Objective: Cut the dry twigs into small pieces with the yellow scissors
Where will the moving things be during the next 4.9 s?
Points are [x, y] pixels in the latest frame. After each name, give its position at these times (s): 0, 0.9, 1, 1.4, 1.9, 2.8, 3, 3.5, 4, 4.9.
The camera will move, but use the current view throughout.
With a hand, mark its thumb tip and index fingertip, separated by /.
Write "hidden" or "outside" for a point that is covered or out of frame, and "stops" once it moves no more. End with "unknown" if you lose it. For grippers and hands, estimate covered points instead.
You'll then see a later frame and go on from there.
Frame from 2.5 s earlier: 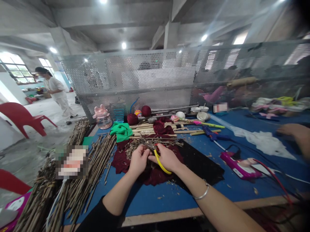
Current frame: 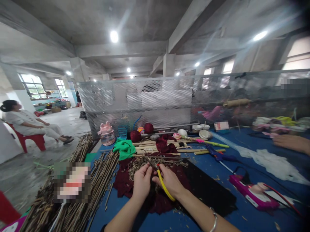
yellow-handled scissors: [159, 173] [157, 166] [157, 163] [159, 169] [160, 171] [161, 173] [161, 172] [161, 172] stops
thin dry twig: [152, 167] [150, 160] [150, 158] [154, 164] [154, 168] [155, 170] [156, 170] [155, 169] stops
left hand: [152, 167]/[154, 165] [149, 160]/[151, 157] [149, 159]/[151, 156] [153, 166]/[154, 163] [155, 168]/[157, 167] [156, 169]/[158, 169] [157, 171]/[158, 171] [156, 169]/[155, 166] stops
right hand: [153, 179]/[157, 171] [152, 170]/[156, 164] [152, 170]/[156, 163] [153, 177]/[158, 166] [154, 178]/[161, 171] [155, 179]/[161, 173] [155, 178]/[162, 171] [156, 178]/[160, 168] [154, 179]/[160, 169] [154, 179]/[161, 173]

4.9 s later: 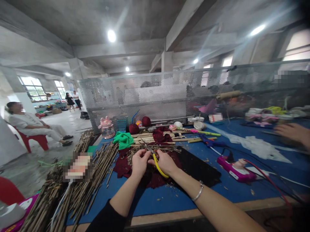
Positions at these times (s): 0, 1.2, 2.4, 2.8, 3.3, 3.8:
left hand: [150, 151]/[149, 152] [151, 152]/[152, 158] [151, 152]/[151, 153] stops

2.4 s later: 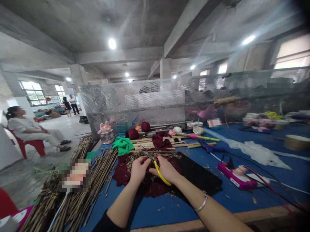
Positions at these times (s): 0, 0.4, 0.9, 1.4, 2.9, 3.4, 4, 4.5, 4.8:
thin dry twig: [150, 160] [150, 160] [150, 159] [150, 159] [145, 155] [150, 158] stops
right hand: [151, 170]/[156, 161] [151, 170]/[156, 162] [150, 169]/[156, 165] [150, 168]/[156, 162] [152, 167]/[156, 160] [152, 168]/[156, 155] [151, 167]/[158, 161] [151, 167]/[158, 164] [152, 166]/[157, 166]

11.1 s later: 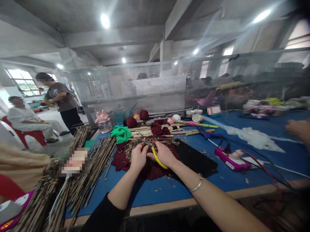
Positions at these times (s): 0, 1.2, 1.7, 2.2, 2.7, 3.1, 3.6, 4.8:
left hand: [147, 146]/[149, 145] [149, 146]/[151, 150] [147, 145]/[148, 145] [147, 142]/[148, 144] [147, 143]/[147, 146] [147, 143]/[146, 148] [147, 144]/[145, 148] [148, 146]/[144, 150]
right hand: [149, 155]/[154, 148] [149, 153]/[156, 150] [151, 150]/[157, 149] [150, 150]/[152, 140] [148, 153]/[151, 143] [148, 154]/[154, 149] [148, 153]/[155, 152] [149, 154]/[156, 151]

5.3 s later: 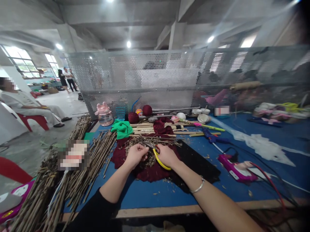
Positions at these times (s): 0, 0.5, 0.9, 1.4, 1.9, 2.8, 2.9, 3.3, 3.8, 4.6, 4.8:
left hand: [150, 147]/[146, 151] [149, 146]/[146, 148] [148, 145]/[148, 147] [152, 148]/[153, 148] [149, 148]/[152, 150] [151, 149]/[153, 152] [151, 148]/[152, 152] [148, 145]/[149, 144] [150, 147]/[152, 151] [149, 146]/[150, 152] [149, 146]/[150, 153]

